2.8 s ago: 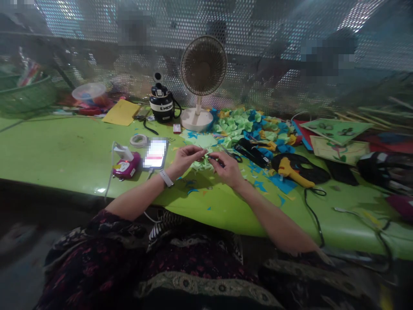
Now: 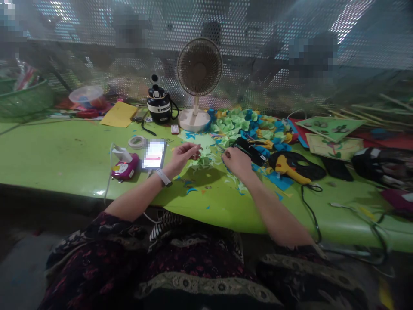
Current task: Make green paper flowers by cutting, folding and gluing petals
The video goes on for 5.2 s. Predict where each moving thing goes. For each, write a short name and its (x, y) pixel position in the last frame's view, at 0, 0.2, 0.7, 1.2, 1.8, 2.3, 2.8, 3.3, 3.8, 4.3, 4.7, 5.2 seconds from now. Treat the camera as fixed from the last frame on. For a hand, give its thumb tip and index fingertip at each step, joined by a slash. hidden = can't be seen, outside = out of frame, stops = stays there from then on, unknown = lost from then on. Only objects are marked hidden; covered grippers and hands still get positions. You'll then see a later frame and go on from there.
small green paper flower: (200, 151) (205, 153) (208, 156) (208, 157) (208, 157) (197, 147) (199, 154) (197, 156) (205, 155) (206, 156) (208, 153) (208, 151)
small green paper petal piece: hidden hidden hidden hidden hidden (209, 162) (209, 174) hidden hidden hidden hidden hidden
left hand: (200, 146)/(199, 150) (204, 150)/(203, 154) (207, 154)/(205, 157) (207, 156)/(206, 158) (207, 156)/(206, 158) (198, 144)/(199, 150) (200, 155)/(195, 159) (195, 158)/(195, 159) (203, 158)/(203, 159) (204, 156)/(201, 159) (206, 156)/(202, 157) (206, 154)/(200, 155)
right hand: (223, 155)/(223, 156) (213, 154)/(211, 153) (209, 160)/(206, 155) (210, 160)/(207, 157) (210, 159)/(208, 158) (209, 163)/(209, 164) (213, 175)/(209, 175) (213, 162)/(212, 161) (211, 155)/(212, 154) (210, 156)/(212, 158) (212, 154)/(214, 156) (215, 149)/(216, 151)

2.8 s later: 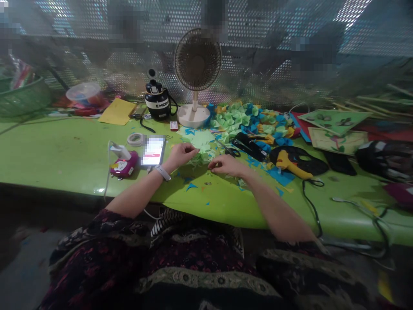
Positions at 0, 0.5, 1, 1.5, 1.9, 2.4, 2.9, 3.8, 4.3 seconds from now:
yellow hot glue gun: (288, 164) (288, 164) (288, 164) (288, 164) (288, 164) (288, 164) (287, 161) (308, 144) (250, 139)
small green paper flower: (198, 151) (196, 152) (205, 151) (206, 152) (208, 149) (208, 147) (204, 152) (204, 151) (202, 147)
right hand: (213, 171)/(209, 171) (213, 158)/(212, 157) (210, 151)/(211, 150) (209, 152)/(212, 154) (211, 150)/(213, 152) (214, 145)/(216, 147) (284, 160)/(285, 154) (292, 148)/(288, 147) (238, 145)/(238, 146)

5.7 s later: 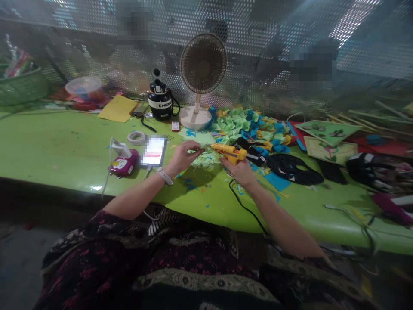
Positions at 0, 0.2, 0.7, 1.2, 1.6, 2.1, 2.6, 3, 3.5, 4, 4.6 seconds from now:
yellow hot glue gun: (232, 153) (232, 153) (232, 154) (231, 154) (231, 154) (230, 154) (230, 154) (242, 150) (286, 160) (289, 171) (289, 175)
right hand: (220, 158)/(220, 153) (220, 158)/(220, 154) (220, 158)/(220, 153) (219, 158)/(220, 153) (219, 159)/(220, 155) (219, 159)/(220, 154) (219, 159)/(219, 155) (229, 154)/(231, 150) (279, 165)/(287, 162) (284, 176)/(289, 171) (224, 179)/(223, 180)

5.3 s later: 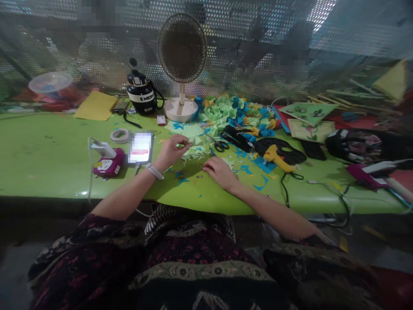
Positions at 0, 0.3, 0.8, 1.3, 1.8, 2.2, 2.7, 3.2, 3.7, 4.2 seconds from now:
small green paper flower: (192, 143) (192, 144) (193, 143) (193, 145) (193, 144) (198, 147) (200, 148) stops
small green paper petal piece: (203, 169) (204, 168) (204, 166) (201, 164) (200, 161) (203, 148) (203, 149) (203, 147) hidden hidden
left hand: (192, 144)/(188, 147) (192, 144)/(188, 147) (192, 145)/(188, 148) (193, 144)/(188, 149) (192, 145)/(189, 149) (197, 149)/(195, 150) stops
right hand: (203, 168)/(204, 170) (204, 167)/(204, 169) (204, 167)/(204, 168) (201, 164)/(201, 166) (201, 162)/(200, 166) (205, 148)/(205, 151) stops

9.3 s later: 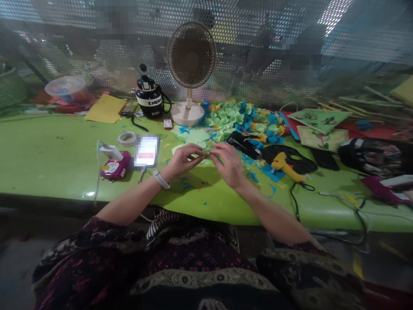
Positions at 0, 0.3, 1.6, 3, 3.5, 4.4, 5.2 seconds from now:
small green paper flower: (207, 152) (208, 153) (208, 152) (208, 151) (208, 146) (215, 146) (227, 136)
left hand: (205, 158)/(203, 158) (205, 156)/(203, 157) (204, 155)/(202, 155) (203, 154)/(205, 151) (201, 151)/(201, 149) (200, 150)/(197, 155) (201, 149)/(199, 154)
right hand: (210, 155)/(208, 154) (212, 156)/(210, 151) (214, 154)/(215, 150) (212, 156)/(210, 154) (215, 153)/(211, 151) (219, 150)/(218, 147) (230, 138)/(229, 140)

